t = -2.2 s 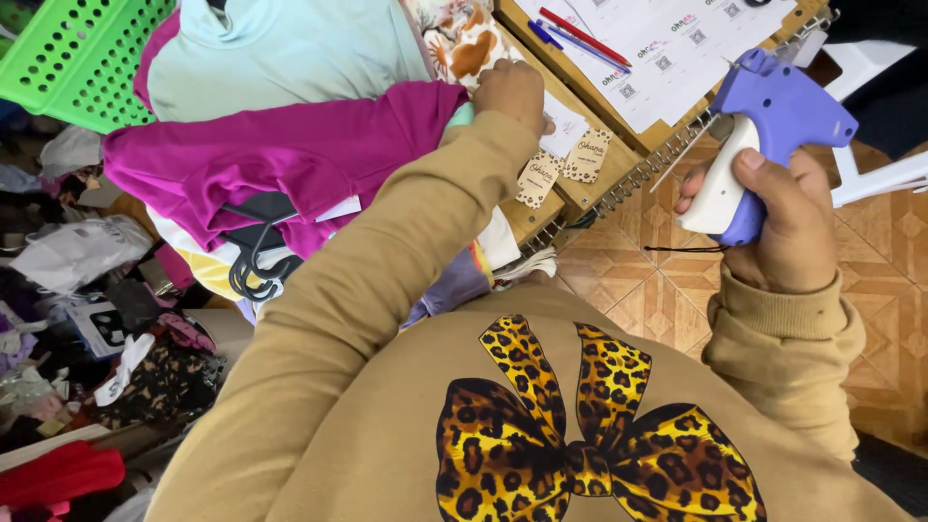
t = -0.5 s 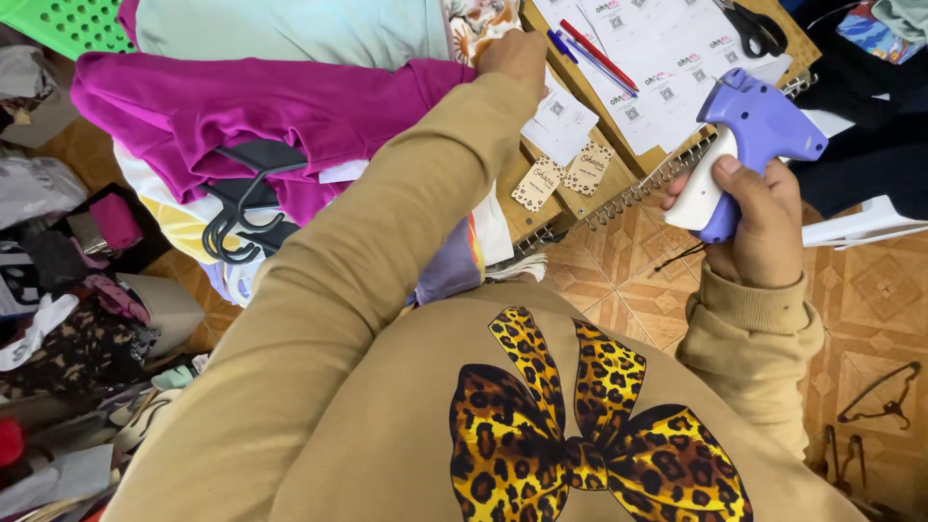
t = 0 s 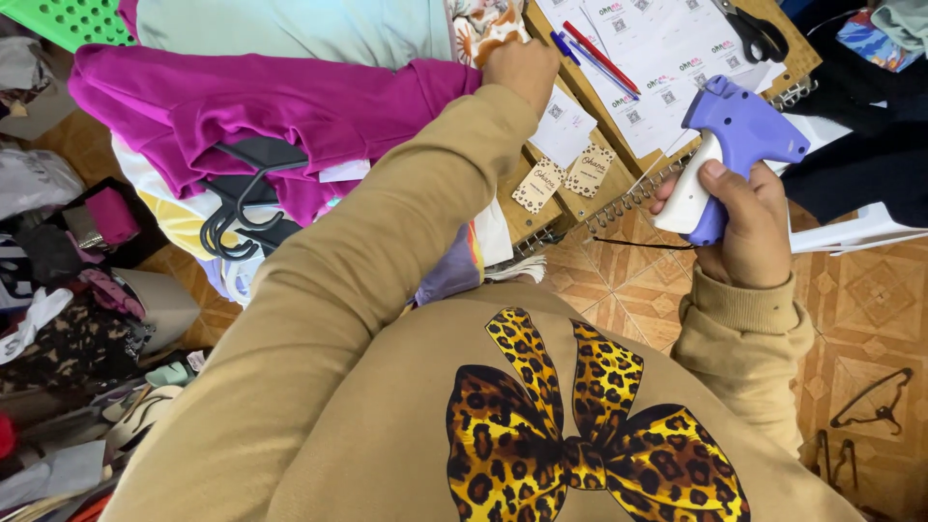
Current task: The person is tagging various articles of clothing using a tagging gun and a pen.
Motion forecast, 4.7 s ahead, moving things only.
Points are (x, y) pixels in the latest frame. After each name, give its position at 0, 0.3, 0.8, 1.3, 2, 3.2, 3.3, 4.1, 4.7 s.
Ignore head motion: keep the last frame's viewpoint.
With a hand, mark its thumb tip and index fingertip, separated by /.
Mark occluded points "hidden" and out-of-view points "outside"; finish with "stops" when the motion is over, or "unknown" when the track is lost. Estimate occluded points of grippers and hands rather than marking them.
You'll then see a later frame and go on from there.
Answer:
purple and white tagging gun: (731, 142) (731, 137) (576, 106) (457, 57) (414, 19) outside outside outside outside
white paper tag with QR code: (545, 92) (544, 96) (508, 85) (424, 27) (414, 1) outside outside outside outside
mint green shirt on hanger: (290, 26) (290, 26) (290, 26) (290, 26) (290, 26) outside outside (265, 0) (413, 12)
left hand: (531, 67)/(532, 70) (523, 77)/(524, 70) (481, 80)/(491, 51) (415, 14)/outside outside outside outside outside outside
right hand: (714, 168)/(701, 149) (712, 164)/(701, 142) (570, 147)/(581, 152) (483, 91)/(503, 97) (461, 49)/(486, 53) outside (442, 1)/outside outside (676, 9)/outside

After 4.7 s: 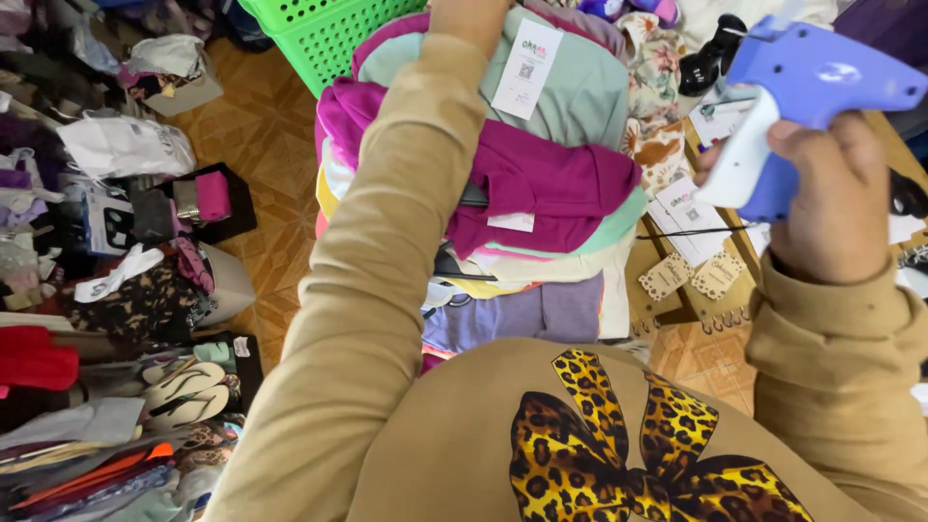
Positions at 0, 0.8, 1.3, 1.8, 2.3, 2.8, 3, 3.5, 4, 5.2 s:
purple and white tagging gun: (795, 94) (870, 308) (878, 320) (840, 211) (802, 219) (805, 228) stops
mint green shirt on hanger: (544, 90) (501, 139) (468, 178) (427, 190) (402, 168) stops
magenta shirt with pink print: hidden (541, 84) (541, 84) (541, 84) (541, 84) (501, 78) (499, 74) (491, 121) (549, 114) (549, 114)
grayish lilac shirt: hidden hidden (596, 126) (596, 126) (596, 126) (594, 90) (592, 105) (460, 59) (615, 141) (615, 141)
right hand: (783, 138)/(793, 98) (890, 291)/(846, 259) (900, 281)/(873, 261) (828, 231)/(874, 223) (802, 213)/(862, 202) (611, 29)/(592, 18) outside (531, 74)/(543, 68) unknown

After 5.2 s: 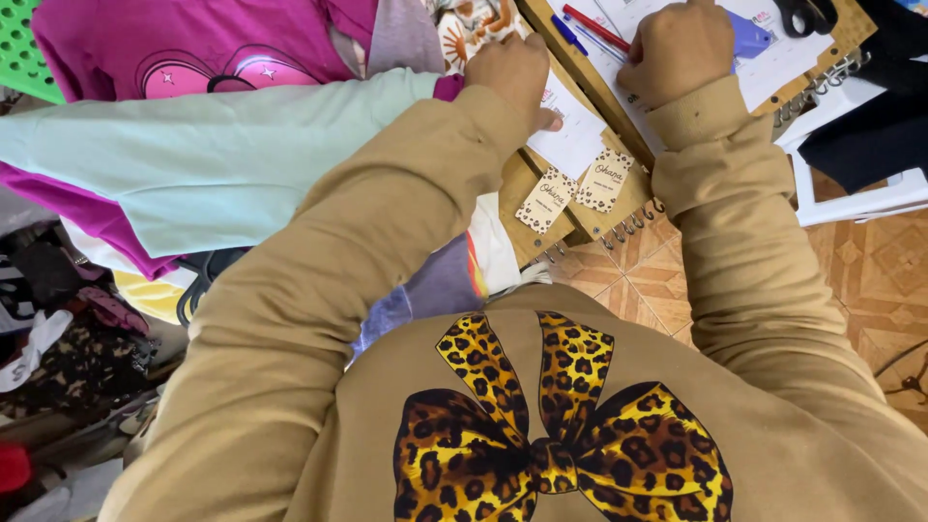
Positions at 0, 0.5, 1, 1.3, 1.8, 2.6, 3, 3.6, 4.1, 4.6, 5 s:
white paper tag with QR code: (566, 125) (566, 125) (566, 125) (566, 125) (566, 125) (566, 125) (566, 125) (566, 125) (541, 106) stops
blue ballpoint pen: (597, 41) (678, 63) (642, 130) (642, 126) (639, 125) (640, 122) (641, 121) (643, 116) (634, 129) stops
left hand: (552, 121)/(523, 63) (555, 127)/(529, 65) (552, 125)/(533, 64) (552, 126)/(531, 74) (553, 126)/(530, 86) (553, 127)/(529, 88) (551, 127)/(526, 59) (554, 128)/(527, 66) (523, 107)/(514, 76) stops
right hand: (643, 62)/(644, 53) (669, 69)/(690, 29) (589, 143)/(588, 137) (590, 133)/(593, 130) (591, 133)/(594, 131) (592, 130)/(595, 129) (594, 129)/(596, 127) (596, 125)/(600, 125) (588, 144)/(590, 140) stops

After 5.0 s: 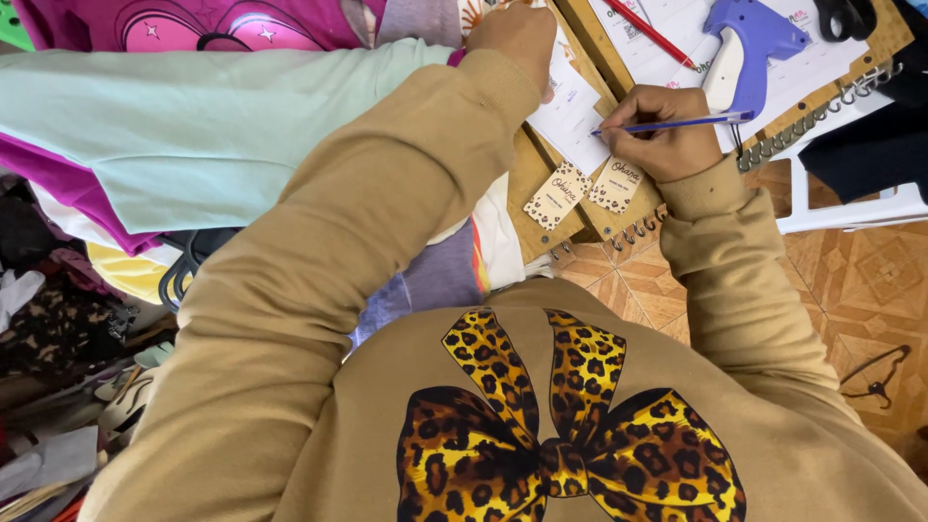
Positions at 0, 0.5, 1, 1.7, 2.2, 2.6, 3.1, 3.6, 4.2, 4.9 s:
blue ballpoint pen: (673, 123) (673, 120) (680, 117) (714, 98) (653, 44) (604, 2) stops
red pen: (650, 32) (650, 32) (650, 32) (650, 32) (650, 32) outside outside hidden (646, 89) (643, 77)
right hand: (607, 134)/(608, 130) (611, 131)/(611, 127) (614, 130)/(615, 127) (632, 113)/(637, 105) (671, 7)/outside (673, 45)/(682, 33) (626, 17)/(637, 13) (638, 69)/(641, 59) (590, 108)/(589, 104) (591, 108)/(594, 102)

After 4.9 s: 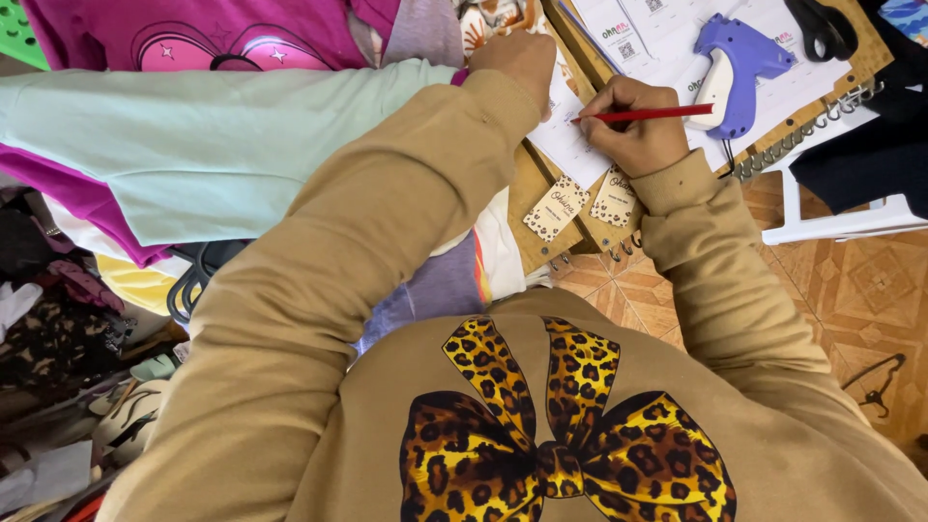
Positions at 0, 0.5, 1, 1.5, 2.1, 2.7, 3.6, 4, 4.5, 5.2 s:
purple and white tagging gun: (741, 64) (741, 64) (741, 64) (741, 64) (741, 64) (741, 64) (741, 64) (741, 64) (741, 64) (741, 41)
white paper tag with QR code: (560, 103) (560, 103) (560, 103) (560, 103) (560, 103) (560, 103) (560, 103) (560, 103) (558, 105) (563, 81)
red pen: (642, 115) (645, 114) (648, 111) (676, 114) (672, 143) (676, 142) (681, 138) (682, 138) (732, 45) (603, 14)
left hand: (532, 112)/(532, 75) (534, 112)/(532, 75) (534, 112)/(530, 75) (534, 111)/(530, 73) (533, 109)/(532, 72) (536, 113)/(530, 72) (536, 111)/(530, 68) (536, 113)/(529, 72) (534, 109)/(527, 67) (547, 93)/(538, 63)
right hand: (586, 126)/(590, 121) (587, 124)/(591, 119) (590, 119)/(595, 117) (604, 125)/(611, 122) (609, 157)/(608, 156) (611, 156)/(611, 153) (617, 152)/(617, 149) (619, 151)/(619, 149) (639, 99)/(648, 100) (700, 49)/(725, 49)

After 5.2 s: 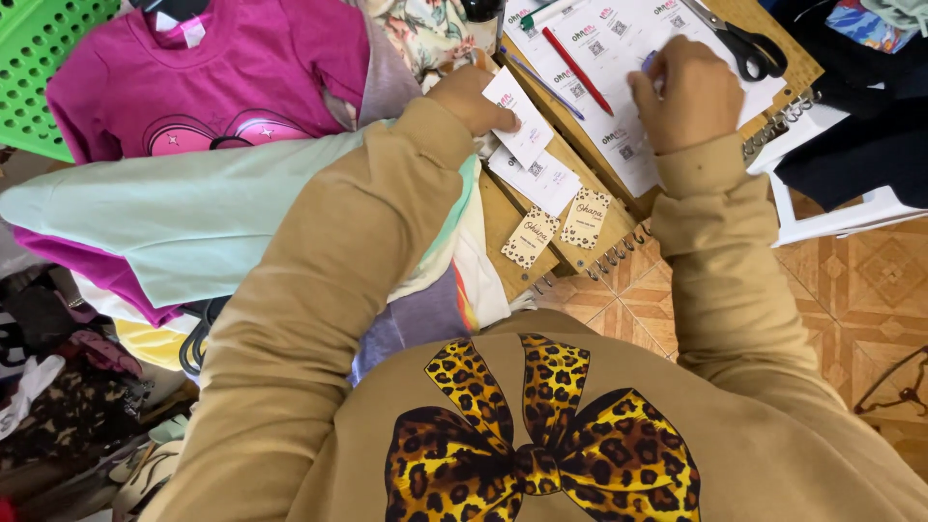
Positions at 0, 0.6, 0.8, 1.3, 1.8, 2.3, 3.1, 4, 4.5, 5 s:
purple and white tagging gun: (655, 68) (692, 62) (756, 18) (342, 30) (254, 84) (236, 88) (295, 32) (285, 13) outside (659, 246)
white paper tag with QR code: (518, 117) (465, 65) (378, 62) (202, 59) (218, 90) (194, 106) (250, 46) (232, 31) (234, 26) (233, 72)
magenta shirt with pink print: (218, 90) (218, 90) (218, 90) (218, 90) (218, 90) (218, 90) (276, 64) (275, 68) (286, 68) (232, 97)
left hand: (509, 129)/(500, 105) (443, 66)/(447, 46) (354, 58)/(357, 37) (176, 40)/(174, 20) (213, 69)/(205, 57) (195, 76)/(182, 70) (261, 32)/(255, 34) (248, 39)/(256, 16) (228, 22)/(227, 19) (58, 75)/(45, 75)
right hand: (636, 78)/(657, 76) (669, 101)/(710, 82) (720, 84)/(730, 51) (364, 44)/(354, 9) (294, 123)/(298, 96) (274, 128)/(284, 92) (326, 57)/(327, 46) (303, 43)/(312, 42) (342, 8)/outside (697, 192)/(666, 185)

